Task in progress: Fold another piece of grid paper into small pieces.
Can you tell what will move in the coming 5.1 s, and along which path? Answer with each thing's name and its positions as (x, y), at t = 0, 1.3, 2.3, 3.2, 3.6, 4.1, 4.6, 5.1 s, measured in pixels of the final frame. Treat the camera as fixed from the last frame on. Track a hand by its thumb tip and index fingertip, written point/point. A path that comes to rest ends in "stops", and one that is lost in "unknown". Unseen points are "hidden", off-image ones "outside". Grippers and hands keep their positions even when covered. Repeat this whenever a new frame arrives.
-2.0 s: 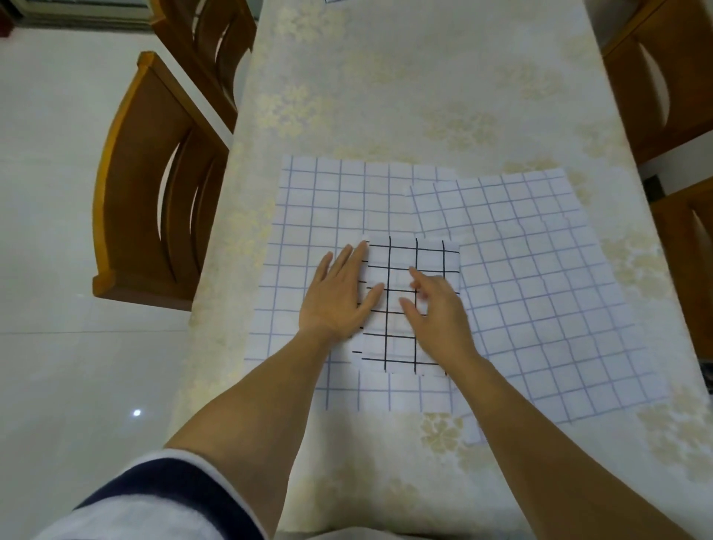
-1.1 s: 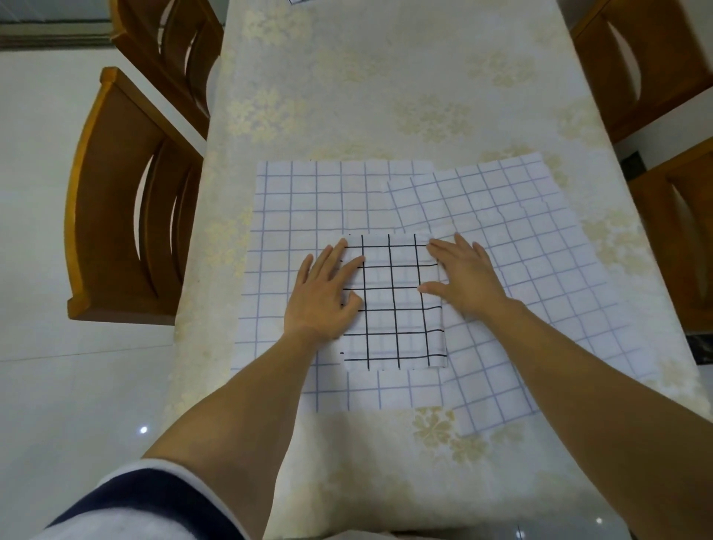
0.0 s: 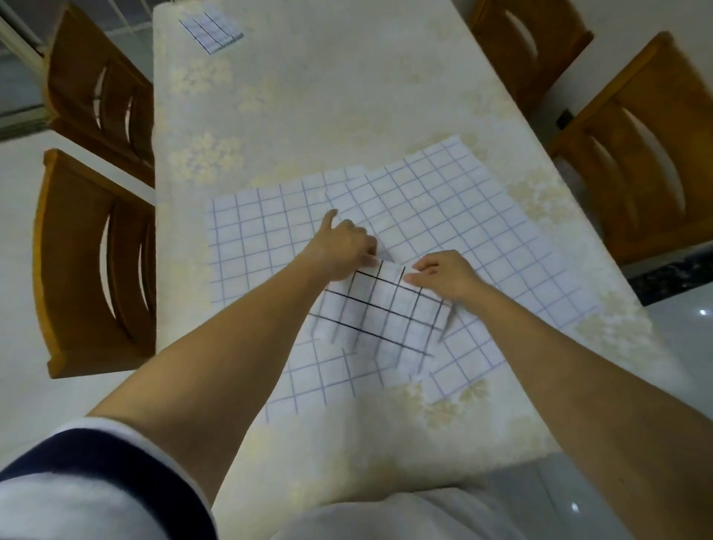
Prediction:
white grid-patterned sheet: (384, 315) (381, 302) (382, 303) (395, 301) (397, 298) (361, 303) (369, 307) (376, 307)
left hand: (374, 255)/(368, 252) (355, 283)/(331, 252) (352, 298)/(338, 265) (389, 335)/(366, 259) (394, 340)/(374, 258) (359, 304)/(336, 255) (348, 291)/(358, 272) (381, 271)/(388, 260)
right hand: (401, 278)/(412, 273) (390, 280)/(404, 247) (399, 291)/(414, 257) (423, 279)/(429, 283) (420, 265)/(424, 266) (363, 284)/(369, 255) (382, 305)/(381, 286) (383, 278)/(394, 286)

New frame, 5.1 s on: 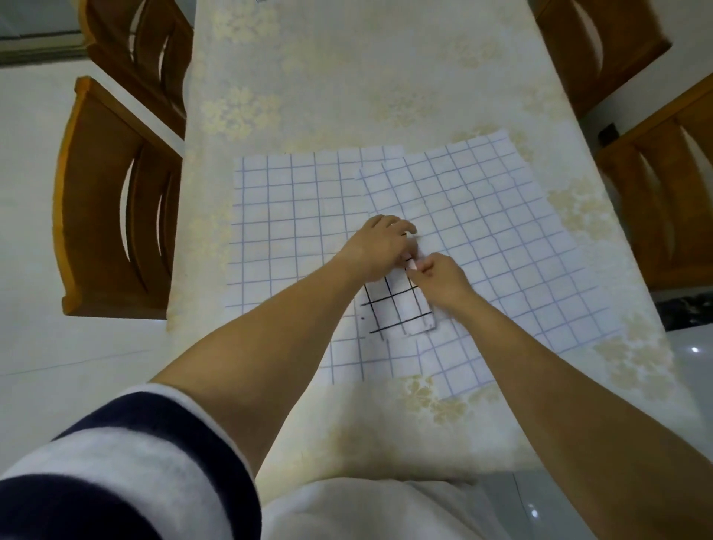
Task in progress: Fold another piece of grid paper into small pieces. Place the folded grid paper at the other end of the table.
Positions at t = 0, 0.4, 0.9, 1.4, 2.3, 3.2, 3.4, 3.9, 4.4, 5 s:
white grid-patterned sheet: (397, 295) (418, 275) (412, 272) (412, 274) (418, 280) (104, 460) outside outside outside outside
left hand: (408, 259)/(415, 249) (357, 239)/(359, 249) (401, 273)/(399, 244) (408, 270)/(401, 239) (390, 253)/(387, 243) (0, 503)/(33, 477) outside outside outside outside
right hand: (409, 267)/(419, 277) (443, 240)/(447, 236) (416, 271)/(423, 241) (416, 268)/(428, 236) (427, 261)/(434, 248) (148, 399)/(156, 401) outside outside outside outside

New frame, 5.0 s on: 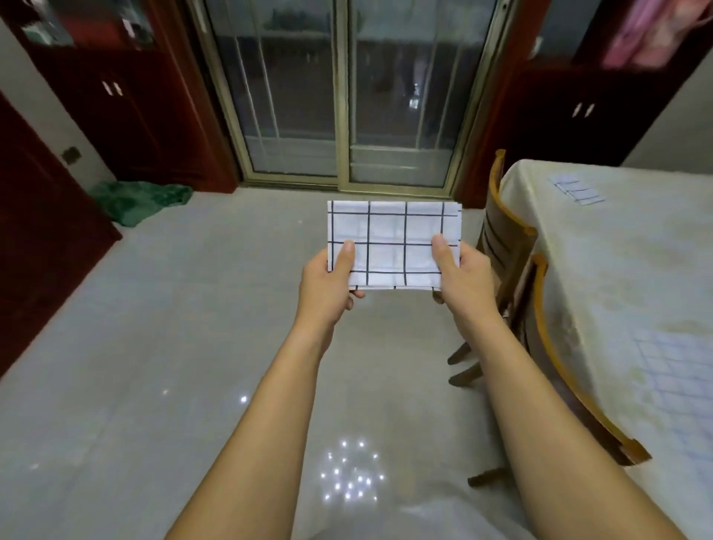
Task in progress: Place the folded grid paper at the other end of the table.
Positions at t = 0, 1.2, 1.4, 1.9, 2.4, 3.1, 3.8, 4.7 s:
white grid-patterned sheet: (393, 245) (457, 96) (463, 71) (476, 65) (526, 55) (603, 53) (677, 96) (647, 161)
left hand: (348, 244)/(360, 254) (432, 90)/(437, 99) (440, 65)/(446, 71) (459, 55)/(463, 63) (512, 49)/(515, 56) (598, 58)/(595, 66) (684, 109)/(673, 119) (657, 195)/(656, 197)
right hand: (438, 238)/(427, 260) (479, 95)/(470, 105) (484, 70)/(475, 78) (500, 68)/(489, 86) (546, 61)/(534, 74) (613, 65)/(606, 70) (674, 120)/(660, 124) (607, 179)/(603, 176)

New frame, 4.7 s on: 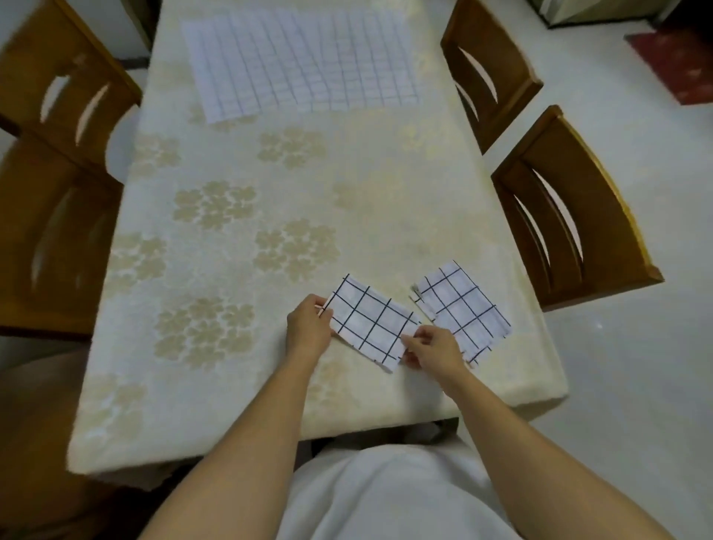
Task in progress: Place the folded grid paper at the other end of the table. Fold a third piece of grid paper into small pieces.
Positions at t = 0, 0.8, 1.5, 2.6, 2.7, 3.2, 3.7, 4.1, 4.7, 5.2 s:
white grid-patterned sheet: (371, 322) (359, 305) stops
left hand: (325, 307)/(327, 306) (365, 313)/(348, 273) (492, 283)/(479, 280) outside outside outside (693, 8)/(675, 12) outside outside outside
right hand: (404, 338)/(411, 349) (358, 328)/(377, 296) (544, 296)/(531, 285) outside outside outside outside outside outside outside

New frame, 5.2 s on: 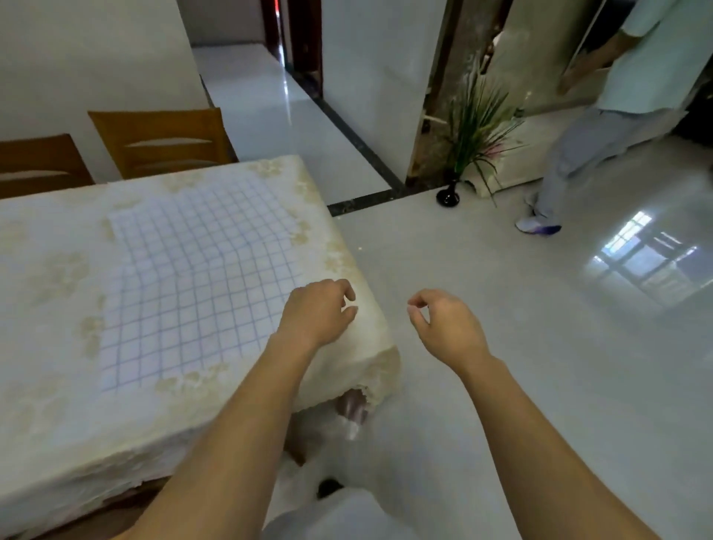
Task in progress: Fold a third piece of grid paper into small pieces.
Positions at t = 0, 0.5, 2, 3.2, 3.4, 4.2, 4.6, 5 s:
white grid-patterned sheet: (200, 228) (200, 228) (200, 228) (207, 227) (212, 232) (224, 248) stops
left hand: (357, 302)/(352, 295) (330, 240)/(322, 238) (282, 195)/(271, 201) (244, 230)/(213, 234) (236, 230)/(206, 236) (233, 231)/(207, 243) (197, 237)/(174, 247) (194, 261)/(168, 274)
right hand: (412, 305)/(411, 302) (369, 227)/(369, 230) (294, 166)/(290, 169) (240, 228)/(208, 214) (248, 224)/(206, 219) (223, 217)/(190, 220) (198, 228)/(174, 228) (187, 212)/(166, 209)

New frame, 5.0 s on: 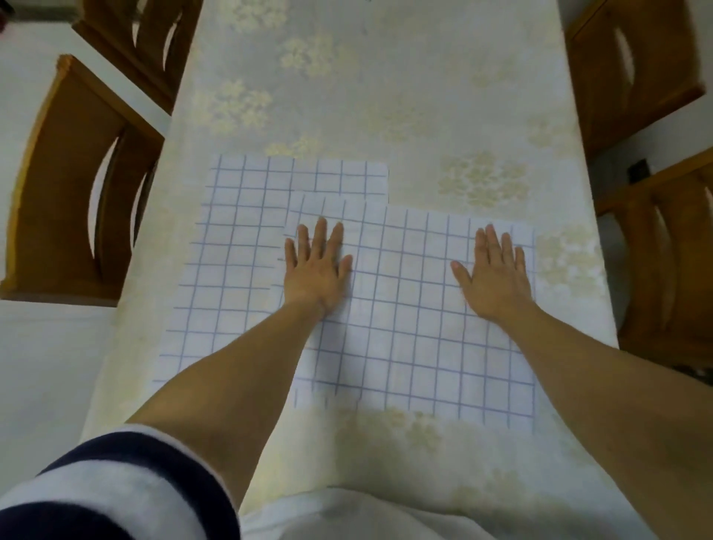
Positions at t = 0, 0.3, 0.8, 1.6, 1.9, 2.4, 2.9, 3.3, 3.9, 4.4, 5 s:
white grid-patterned sheet: (403, 306) (403, 308) (401, 314) (402, 303) (407, 305) (408, 309) (404, 312) (384, 307) (336, 295) (324, 295) (338, 298)
left hand: (344, 255)/(331, 222) (388, 328)/(377, 293) (331, 326)/(315, 290) (339, 254)/(333, 227) (371, 268)/(366, 232) (390, 350)/(397, 278) (392, 362)/(400, 270) (379, 324)/(361, 252) (281, 295)/(278, 262) (278, 296)/(273, 261) (361, 347)/(371, 311)
right hand: (459, 260)/(484, 233) (392, 333)/(403, 296) (456, 327)/(477, 296) (409, 259)/(426, 228) (445, 268)/(464, 239) (507, 325)/(523, 340) (514, 308)/(506, 314) (398, 271)/(383, 259) (284, 295)/(297, 267) (285, 306)/(299, 269) (391, 289)/(395, 263)

